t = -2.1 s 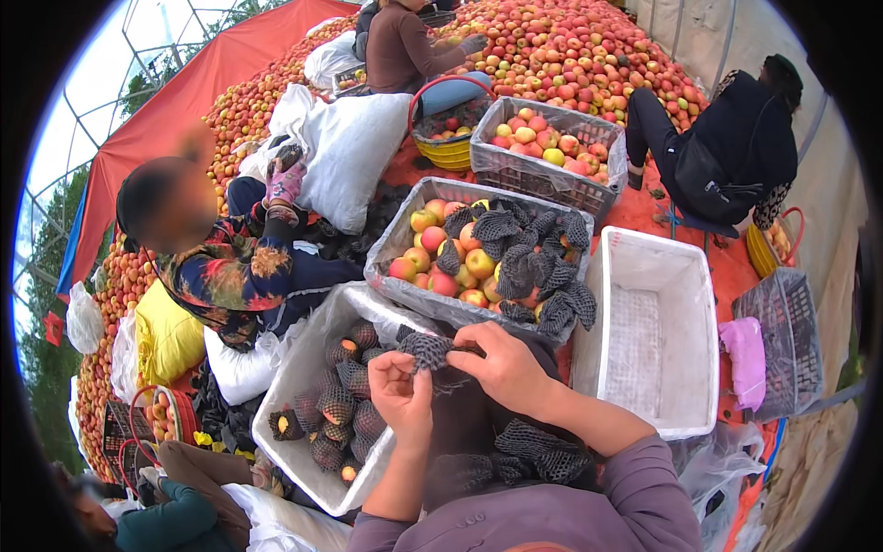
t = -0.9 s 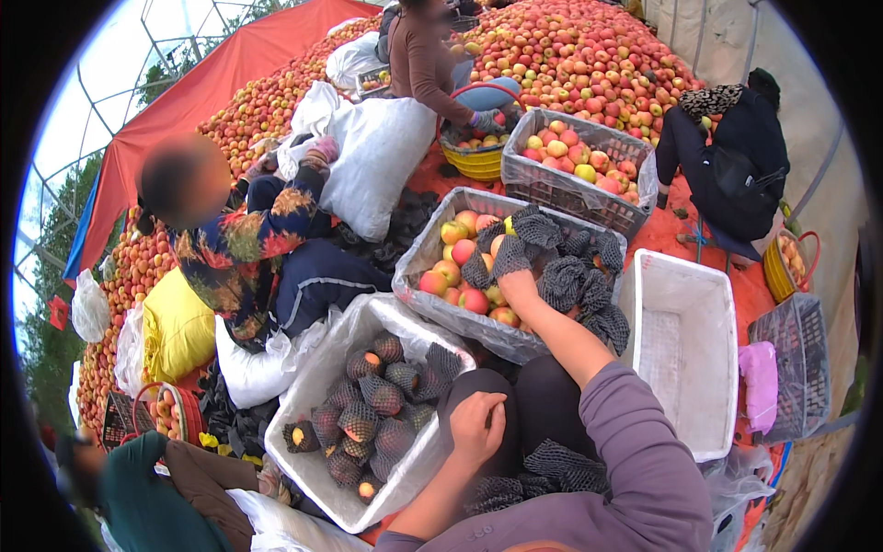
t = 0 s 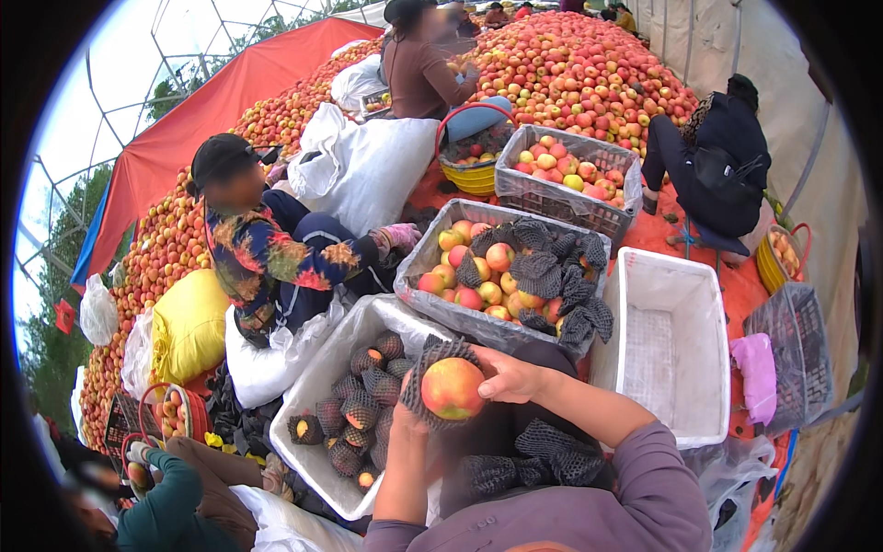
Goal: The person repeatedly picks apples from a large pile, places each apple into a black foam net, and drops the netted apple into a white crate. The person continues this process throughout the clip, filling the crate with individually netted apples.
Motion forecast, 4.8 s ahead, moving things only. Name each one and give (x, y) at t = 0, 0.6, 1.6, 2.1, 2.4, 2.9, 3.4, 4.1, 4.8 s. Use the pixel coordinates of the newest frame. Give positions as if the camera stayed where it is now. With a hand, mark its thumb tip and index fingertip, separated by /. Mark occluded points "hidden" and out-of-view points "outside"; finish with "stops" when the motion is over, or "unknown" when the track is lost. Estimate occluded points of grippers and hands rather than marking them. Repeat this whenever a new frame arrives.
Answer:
black foam net: (430, 370) (381, 383) (366, 402) stops
yellow-red apple: (453, 388) (380, 387) (365, 406) stops
black foam net: hidden hidden (466, 352) (465, 351) (464, 335) (482, 251) (494, 244) (451, 382) (384, 387)
red-yellow apple: hidden hidden hidden hidden hidden hidden hidden (478, 375) (381, 396)
left hand: (419, 362)/(441, 347) (392, 389)/(358, 371) (468, 357)/(458, 335) (462, 352)/(444, 334) (466, 358)/(456, 340) (493, 369)/(480, 349) (487, 362)/(488, 357) (455, 385)/(455, 370) (396, 400)/(358, 375)
right hand: (479, 394)/(437, 350) (494, 328)/(496, 315) (474, 357)/(480, 345) (486, 340)/(482, 333) (485, 359)/(475, 344) (478, 279)/(461, 245) (495, 268)/(488, 250) (503, 364)/(460, 343) (530, 293)/(533, 275)

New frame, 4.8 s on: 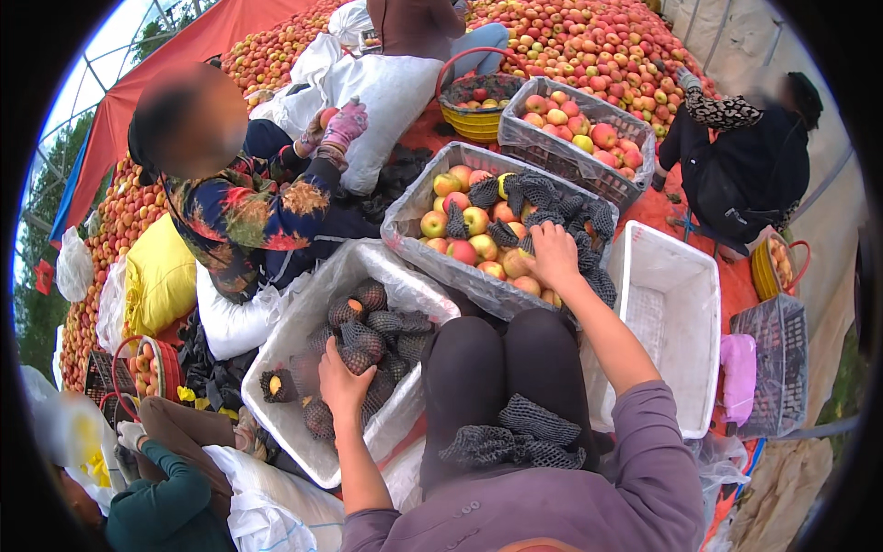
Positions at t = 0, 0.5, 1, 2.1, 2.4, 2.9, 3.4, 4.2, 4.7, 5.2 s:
black foam net: (541, 232) (471, 300) (465, 289) (521, 214) (443, 345) (417, 354) (308, 428) hidden hidden hidden
red-yellow apple: hidden hidden hidden (519, 237) (475, 365) (418, 358) (307, 431) hidden hidden hidden
black foam net: hidden hidden hidden hidden hidden hidden (576, 265) (449, 281) (480, 250) (464, 337)
left hand: (374, 363)/(332, 334) (473, 296)/(462, 272) (470, 321)/(460, 301) (442, 319)/(442, 310) (429, 354)/(452, 330) (371, 356)/(392, 323) (313, 429)/(276, 414) (434, 271)/(422, 255) (451, 277)/(436, 255) (445, 297)/(443, 291)
right hand: (526, 253)/(531, 234) (478, 292)/(486, 293) (491, 301)/(484, 301) (521, 255)/(520, 206) (503, 374)/(447, 321) (435, 370)/(415, 344) (567, 264)/(568, 247) (471, 313)/(482, 279) (514, 274)/(530, 265) (474, 321)/(484, 309)

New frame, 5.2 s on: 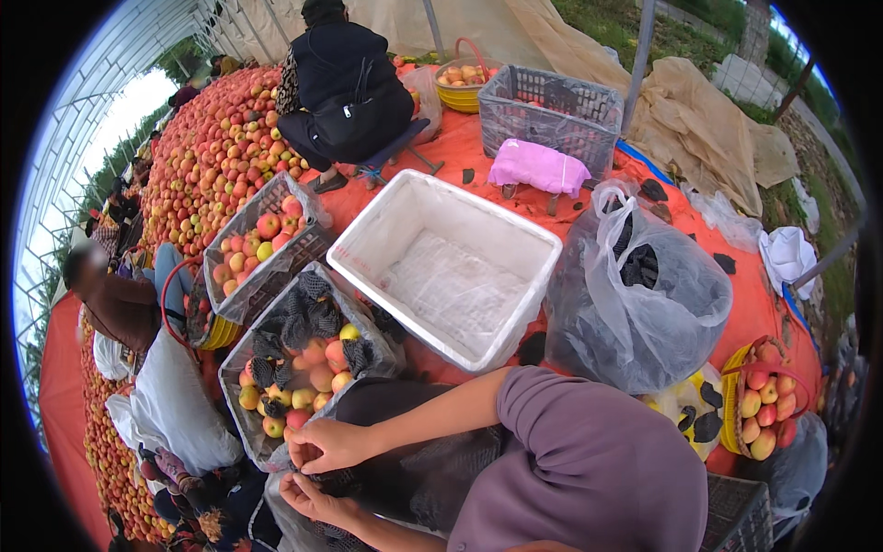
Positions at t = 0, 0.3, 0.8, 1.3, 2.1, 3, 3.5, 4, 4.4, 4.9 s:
black foam net: (326, 480) (300, 446) (323, 468) (327, 470) (288, 470) (275, 383) (296, 509) (313, 525) hidden hidden
red apple: hidden hidden hidden hidden hidden (297, 399) (299, 494) (315, 525) hidden hidden
black foam net: hidden hidden hidden hidden hidden (324, 487) (326, 522) (329, 549) (306, 531) (306, 520)
left hand: (292, 478)/(291, 474) (301, 471)/(296, 468) (297, 472)/(292, 468) (300, 467)/(298, 470) (327, 481)/(322, 487) (295, 485)/(295, 476) (315, 517)/(325, 534) outside (307, 534)/(298, 541) (309, 530)/(304, 530)
right hand: (309, 473)/(304, 461) (316, 476)/(296, 463) (301, 440)/(297, 437) (313, 466)/(304, 446) (304, 465)/(286, 460) (309, 402)/(274, 381) (309, 499)/(272, 481) (309, 521)/(285, 520) (318, 525)/(309, 517) (321, 526)/(302, 512)

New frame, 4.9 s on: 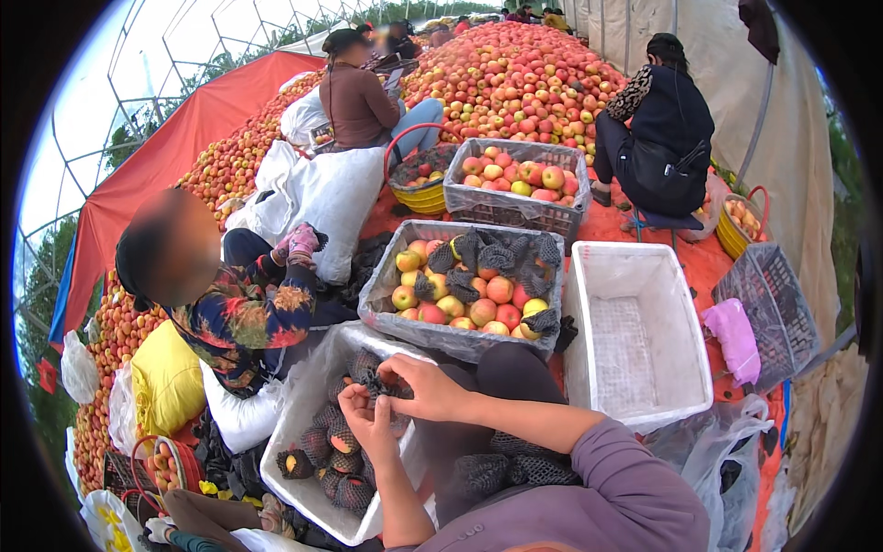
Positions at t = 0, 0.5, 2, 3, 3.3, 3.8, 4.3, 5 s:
black foam net: (378, 385) (390, 388) (511, 281) (423, 395) (426, 371) (347, 399) (356, 386) (350, 385)
red-yellow apple: hidden hidden hidden (463, 392) (453, 367) (347, 401) (355, 388) (350, 386)
left hand: (368, 393)/(363, 389) (364, 393)/(373, 401) (440, 376)/(442, 375) (407, 395)/(432, 374) (406, 393)/(392, 407) (364, 401)/(336, 389) (358, 390)/(344, 380) (460, 356)/(469, 362)
right hand: (387, 402)/(385, 378) (395, 389)/(393, 370) (514, 315)/(500, 296) (472, 384)/(430, 365) (438, 388)/(431, 344) (534, 314)/(536, 309) (574, 319)/(576, 319) (467, 364)/(477, 360)

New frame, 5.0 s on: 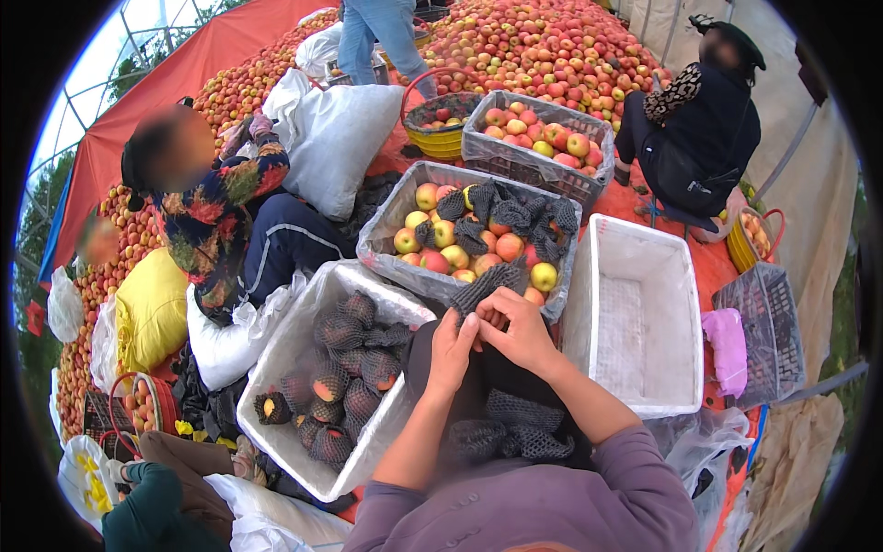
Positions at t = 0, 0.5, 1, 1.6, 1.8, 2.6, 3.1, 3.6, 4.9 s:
black foam net: (486, 288) (489, 279) (462, 282) (455, 227) (447, 247) (434, 244) (422, 241) (403, 339) (348, 354)
red apple: (433, 262) (433, 262) (433, 262) (433, 262) (433, 262) (428, 263) (416, 276) (437, 346) (349, 358)
left hand: (468, 313)/(475, 321) (468, 302)/(477, 297) (441, 294)/(436, 306) (475, 296)/(471, 296) (483, 300)/(478, 302) (421, 320)/(428, 323) (405, 272)/(410, 257) (395, 343)/(428, 321) (465, 308)/(460, 284)
right hand: (475, 323)/(485, 320) (491, 310)/(499, 301) (488, 307)/(475, 297) (464, 252)/(459, 233) (453, 278)/(447, 262) (440, 269)/(440, 263) (434, 297)/(420, 252) (464, 342)/(409, 315) (483, 282)/(494, 269)

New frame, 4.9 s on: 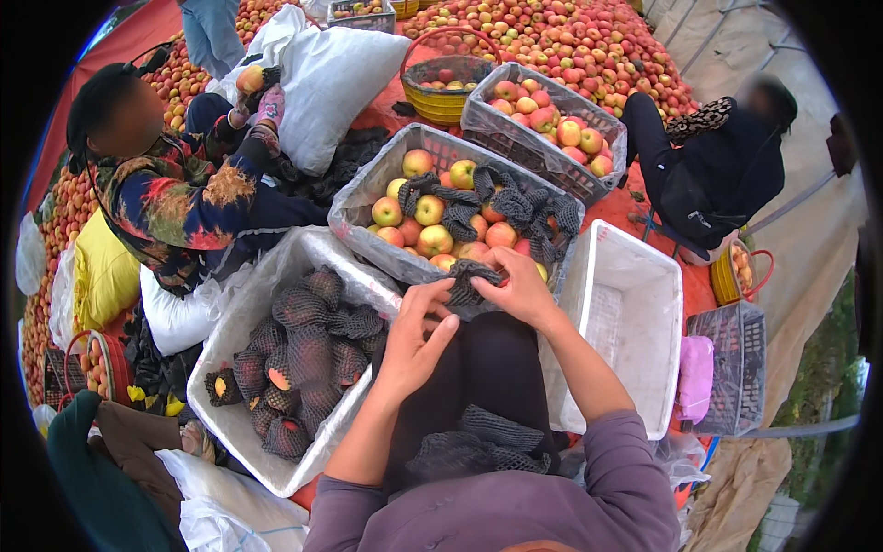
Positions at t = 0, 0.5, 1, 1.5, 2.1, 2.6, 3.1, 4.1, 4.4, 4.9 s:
black foam net: (469, 280) (450, 299) (476, 273) (510, 224) (438, 314) (399, 314) (250, 386) hidden hidden hidden
yellow-orange apple: hidden hidden hidden hidden (474, 316) (408, 317) (250, 389) hidden hidden hidden
black foam net: hidden hidden hidden hidden hidden hidden (466, 221) (427, 299) (439, 313) (404, 302)
left hand: (455, 319)/(453, 289) (433, 298)/(425, 278) (475, 330)/(476, 315) (483, 317)/(482, 311) (421, 310)/(444, 292) (414, 361)/(370, 343) (269, 394)/(235, 378) (419, 296)/(417, 282) (428, 310)/(424, 295) (394, 313)/(392, 289)
right hand: (475, 284)/(490, 270) (478, 294)/(486, 288) (501, 281)/(487, 245) (492, 252)/(498, 229) (514, 325)/(462, 277) (410, 341)/(420, 285) (474, 234)/(478, 226) (454, 290)/(449, 272) (461, 299)/(464, 293) (442, 315)/(439, 310)

